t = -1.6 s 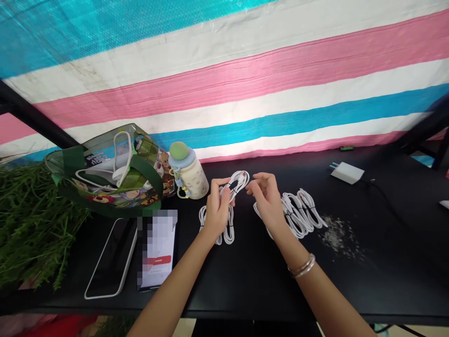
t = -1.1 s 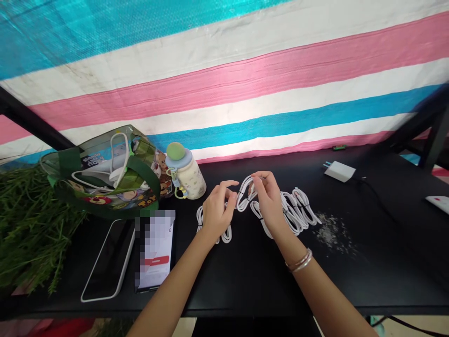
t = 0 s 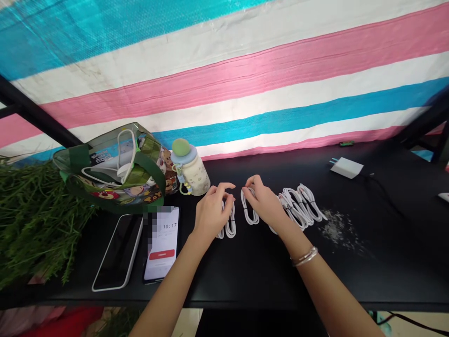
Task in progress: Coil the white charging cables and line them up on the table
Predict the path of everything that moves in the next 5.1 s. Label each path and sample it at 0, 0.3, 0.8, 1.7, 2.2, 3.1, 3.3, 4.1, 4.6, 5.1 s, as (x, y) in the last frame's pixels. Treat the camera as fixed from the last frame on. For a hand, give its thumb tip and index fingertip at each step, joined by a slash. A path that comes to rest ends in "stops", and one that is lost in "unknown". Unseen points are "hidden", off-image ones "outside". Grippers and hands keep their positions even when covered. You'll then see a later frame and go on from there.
coiled white charging cable: (230, 221) (230, 221) (230, 221) (245, 182) (238, 183) (231, 187) (232, 187) (231, 187) (227, 192) (228, 193)
left hand: (228, 197)/(235, 189) (223, 209)/(232, 206) (228, 232)/(230, 229) (247, 195)/(251, 198) (230, 187)/(234, 183) (232, 189)/(233, 194) (230, 189)/(232, 196) (225, 188)/(226, 191) (230, 185)/(223, 182) (230, 184)/(230, 184)
right hand: (243, 188)/(247, 188) (241, 191)/(243, 194) (240, 186)/(242, 190) (246, 178)/(247, 177) (240, 183)/(245, 180) (236, 191)/(241, 190) (233, 192)/(244, 191) (234, 189)/(240, 187) (230, 197)/(234, 187) (233, 194)/(233, 188)

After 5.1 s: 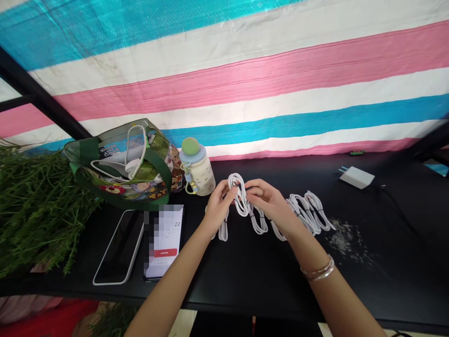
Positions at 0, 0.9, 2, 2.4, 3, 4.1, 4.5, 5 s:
coiled white charging cable: (239, 195) (235, 194) (226, 187) (225, 187) (236, 193) (241, 192) (244, 195) (244, 198)
left hand: (239, 186)/(238, 186) (237, 183)/(238, 183) (227, 177)/(223, 174) (224, 177)/(223, 174) (235, 189)/(236, 186) (243, 195)/(241, 195) (245, 193)/(245, 198) (247, 196)/(248, 200)
right hand: (241, 196)/(241, 190) (237, 205)/(238, 198) (244, 202)/(237, 200) (244, 200)/(237, 201) (239, 197)/(240, 186) (245, 191)/(243, 187) (248, 188)/(237, 187) (250, 189)/(236, 183)

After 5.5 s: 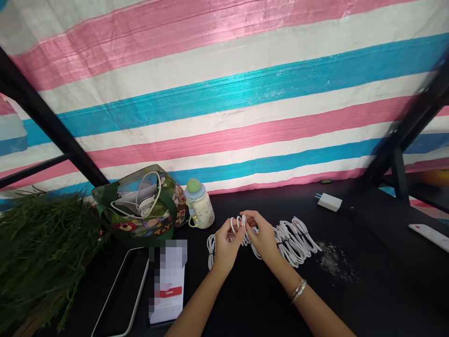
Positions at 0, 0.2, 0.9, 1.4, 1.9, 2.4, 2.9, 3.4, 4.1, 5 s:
coiled white charging cable: (239, 228) (239, 228) (238, 229) (240, 228) (247, 225) (241, 222) (236, 220) (235, 226) stops
left hand: (244, 226)/(242, 231) (244, 226)/(241, 233) (239, 225)/(237, 230) (242, 220)/(241, 223) (238, 217)/(241, 218) (224, 210)/(226, 210) (235, 217)/(233, 210) (239, 220)/(239, 216) (243, 221)/(240, 215) (232, 215)/(231, 225)
right hand: (244, 220)/(237, 215) (244, 219)/(240, 216) (243, 218)/(242, 220) (243, 216)/(244, 217) (256, 206)/(255, 208) (258, 207)/(253, 206) (248, 213)/(250, 211) (234, 229)/(236, 224) (242, 218)/(236, 223) (252, 208)/(251, 217)

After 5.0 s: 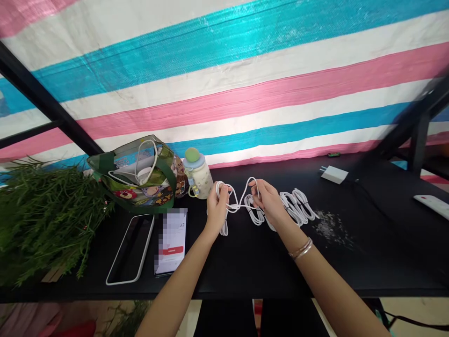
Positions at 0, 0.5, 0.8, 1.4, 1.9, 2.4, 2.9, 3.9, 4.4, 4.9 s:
coiled white charging cable: (233, 196) (233, 194) (234, 194) (228, 192) (226, 191) (223, 193) (223, 192) (227, 194) stops
left hand: (230, 182)/(229, 193) (225, 178)/(228, 188) (229, 181)/(233, 187) (222, 179)/(224, 183) (213, 176)/(218, 183) (214, 171)/(219, 180) (211, 172)/(217, 181) (231, 181)/(231, 184) (228, 183)/(226, 183) (224, 180)/(230, 184)
right hand: (252, 176)/(250, 186) (257, 173)/(258, 181) (268, 171)/(265, 175) (255, 179)/(257, 179) (256, 176)/(254, 180) (237, 191)/(233, 198) (228, 205)/(227, 209) (235, 193)/(235, 199) (238, 192)/(237, 194) (233, 195)/(239, 191)

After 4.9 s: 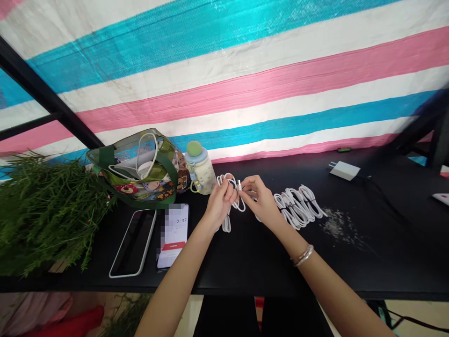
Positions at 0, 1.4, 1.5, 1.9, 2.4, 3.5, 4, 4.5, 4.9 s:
coiled white charging cable: (231, 190) (233, 193) (233, 193) (235, 193) (237, 193) (238, 193) (240, 195) (240, 196) (243, 194)
left hand: (227, 175)/(233, 179) (235, 175)/(234, 190) (234, 175)/(234, 191) (228, 172)/(241, 187) (230, 174)/(240, 185) (234, 176)/(244, 184) (240, 178)/(249, 186) (238, 178)/(246, 193) (238, 177)/(248, 194)
right hand: (236, 191)/(243, 186) (238, 188)/(246, 181) (237, 190)/(242, 184) (237, 191)/(241, 186) (239, 190)/(237, 180) (242, 191)/(235, 183) (242, 192)/(238, 188) (244, 194)/(239, 191) (247, 190)/(241, 186)

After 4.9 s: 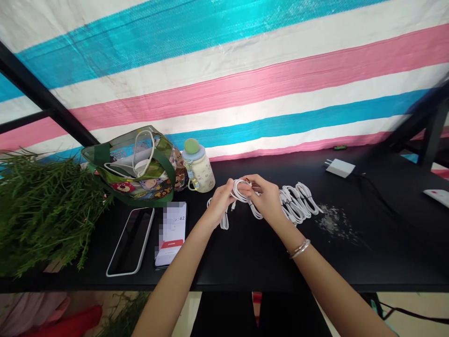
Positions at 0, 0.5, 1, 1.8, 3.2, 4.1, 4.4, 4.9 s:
coiled white charging cable: (241, 191) (254, 181) (261, 179) (258, 187) (255, 182) (254, 184) (254, 184) (250, 184)
left hand: (235, 174)/(245, 191) (229, 174)/(241, 180) (224, 177)/(230, 174) (244, 195)/(248, 191) (251, 198)/(253, 193) (251, 200)/(255, 199) stops
right hand: (244, 187)/(238, 184) (253, 171)/(255, 171) (258, 169)/(260, 167) (251, 179)/(250, 176) (249, 178)/(254, 176) (247, 179)/(250, 176) (246, 178)/(248, 175) (244, 178)/(246, 175)

